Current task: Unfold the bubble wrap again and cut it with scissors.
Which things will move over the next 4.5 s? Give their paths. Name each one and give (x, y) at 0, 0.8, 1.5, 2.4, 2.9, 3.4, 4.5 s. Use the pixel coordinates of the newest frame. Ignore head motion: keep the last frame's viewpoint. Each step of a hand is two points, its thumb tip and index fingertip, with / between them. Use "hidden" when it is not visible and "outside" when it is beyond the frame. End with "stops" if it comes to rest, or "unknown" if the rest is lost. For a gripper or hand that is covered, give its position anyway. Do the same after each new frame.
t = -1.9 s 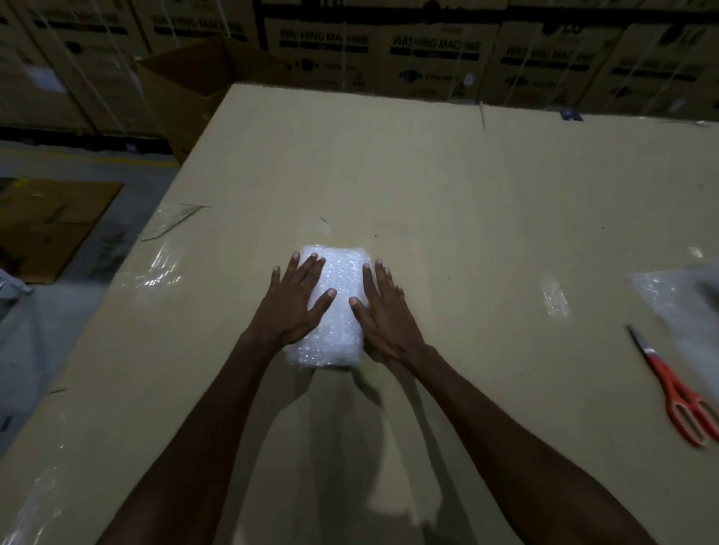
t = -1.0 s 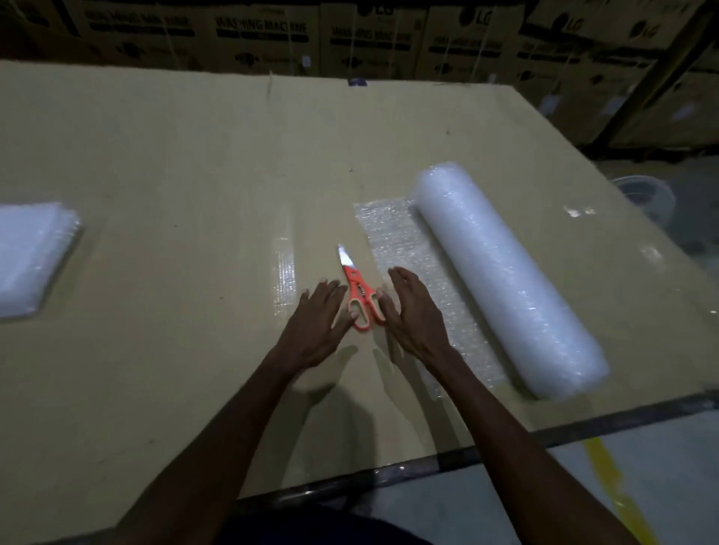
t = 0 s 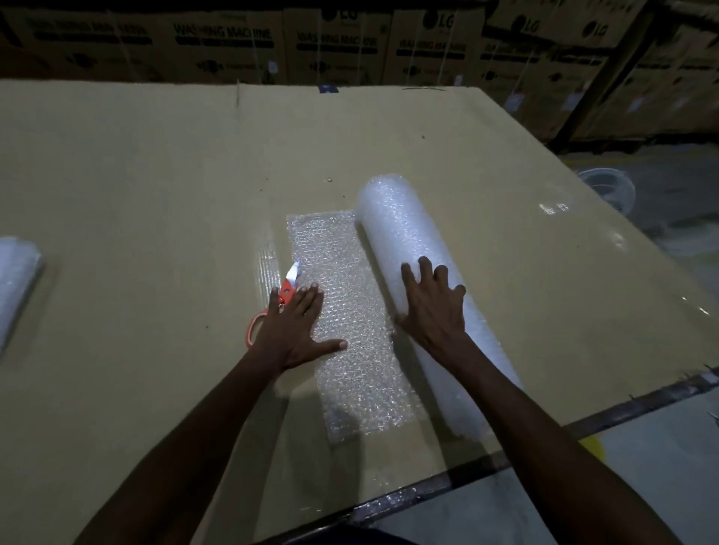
orange-handled scissors: (282, 297) (246, 312) (246, 312) (236, 311) (234, 315) (384, 381) (447, 509)
bubble wrap roll: (436, 301) (477, 290) stops
left hand: (344, 340)/(320, 288) (359, 338)/(332, 297) (349, 339)/(327, 298) (189, 349)/(189, 332) (183, 345)/(187, 331) (298, 381)/(289, 357) (364, 393)/(335, 345)
right hand: (405, 320)/(412, 271) (456, 297)/(471, 263) (429, 306)/(450, 256) (215, 324)/(243, 327) (235, 327)/(232, 334) (370, 375)/(363, 398) (432, 511)/(434, 540)

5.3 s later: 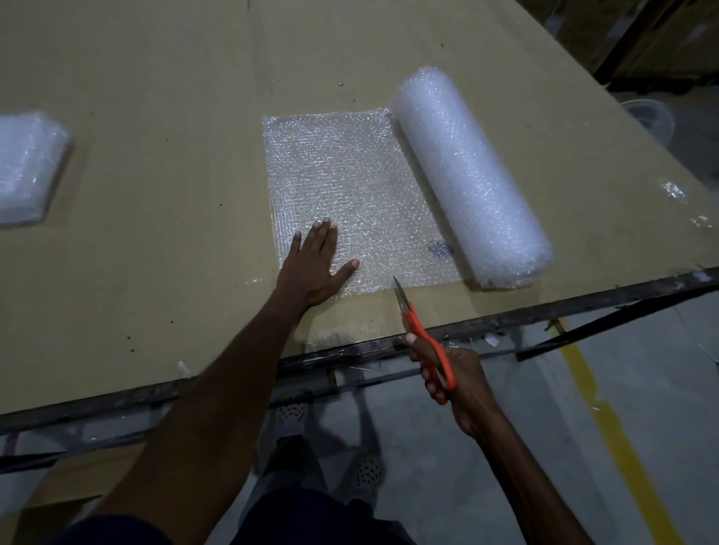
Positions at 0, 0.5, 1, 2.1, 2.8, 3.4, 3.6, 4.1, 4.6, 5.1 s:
orange-handled scissors: (419, 333) (416, 325) (411, 316) (408, 300) (402, 287) (400, 281) (396, 273) (394, 267) (392, 260) (391, 248)
left hand: (354, 261)/(331, 226) (354, 262)/(332, 227) (354, 262)/(331, 227) (354, 263)/(331, 227) (354, 263)/(331, 227) (354, 264)/(331, 227) (354, 263)/(330, 227) (354, 264)/(330, 228) (354, 264)/(330, 227) (349, 244)/(331, 221)
right hand: (408, 340)/(411, 364) (400, 329)/(403, 352) (393, 320)/(397, 342) (390, 302)/(397, 326) (383, 291)/(394, 313) (382, 283)/(393, 306) (376, 273)/(389, 298) (374, 272)/(393, 295) (374, 263)/(393, 290) (374, 254)/(394, 280)

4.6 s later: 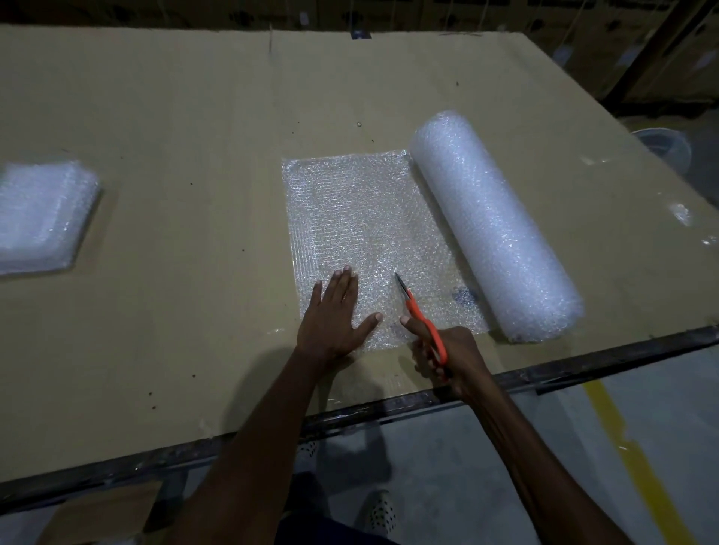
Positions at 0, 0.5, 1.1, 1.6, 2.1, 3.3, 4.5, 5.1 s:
orange-handled scissors: (419, 316) (419, 304) (413, 290) (408, 289) (405, 283) (396, 259) (389, 245) (383, 233)
left hand: (377, 314)/(352, 273) (372, 292)/(353, 266) (364, 271)/(346, 239) (364, 271)/(346, 239) (362, 247)/(344, 219) (361, 251)/(343, 219) (359, 255)/(340, 222) (357, 257)/(338, 224)
right hand: (401, 319)/(421, 347) (401, 309)/(422, 337) (395, 295)/(411, 317) (391, 293)/(402, 315) (389, 288)/(406, 311) (381, 264)/(397, 286) (374, 247)/(386, 271) (368, 237)/(379, 258)

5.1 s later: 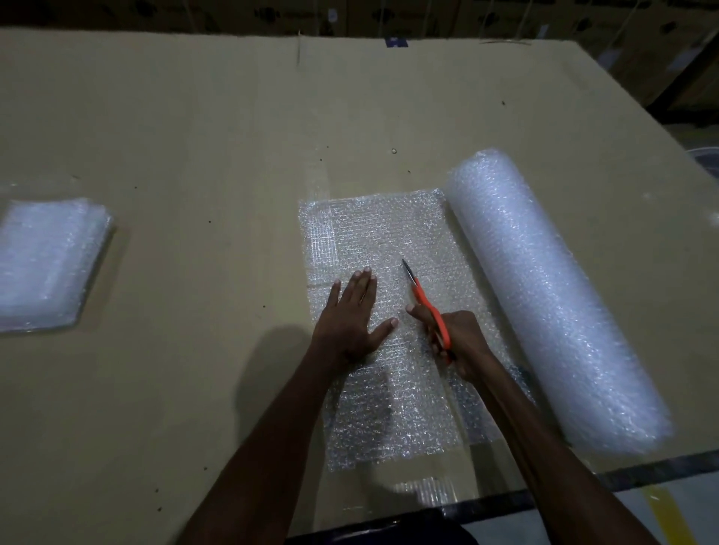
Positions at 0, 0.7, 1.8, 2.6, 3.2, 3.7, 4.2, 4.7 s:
orange-handled scissors: (426, 302) (419, 286) (413, 269) (410, 259) (401, 241) (399, 234) (396, 226) (393, 221)
left hand: (392, 320)/(371, 277) (393, 322)/(371, 280) (379, 277)/(359, 242) (378, 253)/(360, 231) (373, 255)/(355, 219) (374, 254)/(355, 221) (372, 243)/(354, 208) (372, 245)/(354, 209)
right hand: (408, 307)/(419, 330) (403, 293)/(419, 316) (397, 276)/(410, 303) (395, 268)/(409, 290) (387, 250)/(405, 273) (385, 242)/(403, 266) (382, 234)/(399, 259) (379, 228)/(394, 252)

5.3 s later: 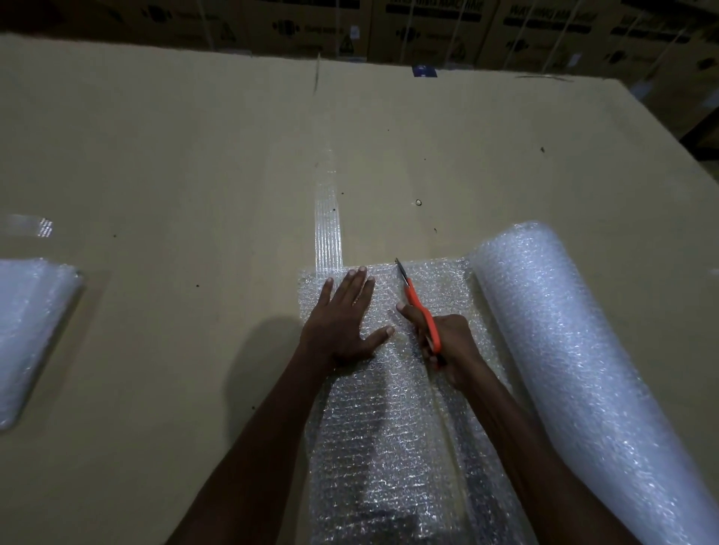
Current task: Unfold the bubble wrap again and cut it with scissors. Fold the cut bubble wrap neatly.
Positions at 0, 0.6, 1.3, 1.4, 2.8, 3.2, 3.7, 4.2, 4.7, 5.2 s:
orange-handled scissors: (418, 305) (423, 327) (425, 373) (425, 375) (427, 383) stops
bubble wrap strip: hidden (345, 422) (345, 495) (345, 488) (257, 432) (236, 477) (236, 497) (243, 443) (255, 358) (269, 328)
left hand: (389, 327)/(368, 277) (372, 345)/(354, 288) (362, 523)/(340, 462) (359, 519)/(336, 458) (233, 512)/(226, 449) outside/(234, 544) outside (195, 487)/(194, 482) (203, 311)/(201, 309) (223, 265)/(222, 264)
right hand: (399, 307)/(415, 334) (406, 346)/(423, 353) (433, 420)/(440, 421) (431, 429)/(436, 428) (248, 520)/(295, 436) outside outside (316, 469)/(311, 454) (317, 311)/(316, 302) (319, 264)/(325, 259)

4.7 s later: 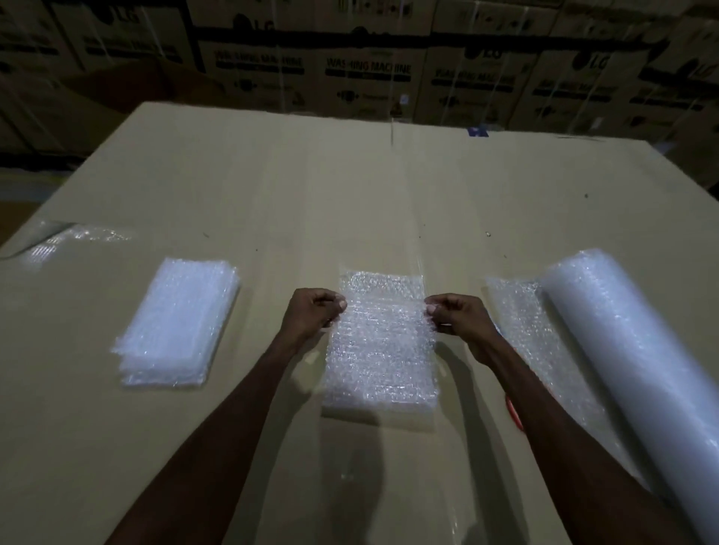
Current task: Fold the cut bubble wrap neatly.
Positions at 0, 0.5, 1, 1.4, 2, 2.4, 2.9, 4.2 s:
bubble wrap strip: (381, 346) (377, 329) (380, 321) (379, 323) (379, 327) (381, 328) (380, 308) (395, 317)
left hand: (344, 305)/(344, 304) (343, 275)/(342, 275) (363, 320)/(357, 305) (364, 341)/(359, 317) (360, 381)/(356, 349) (354, 372)/(363, 360) (344, 294)/(347, 288) (362, 313)/(364, 303)
right hand: (430, 311)/(426, 305) (416, 279)/(421, 275) (391, 317)/(396, 310) (378, 344)/(393, 314) (395, 388)/(393, 364) (408, 370)/(403, 369) (415, 298)/(414, 292) (395, 328)/(381, 298)

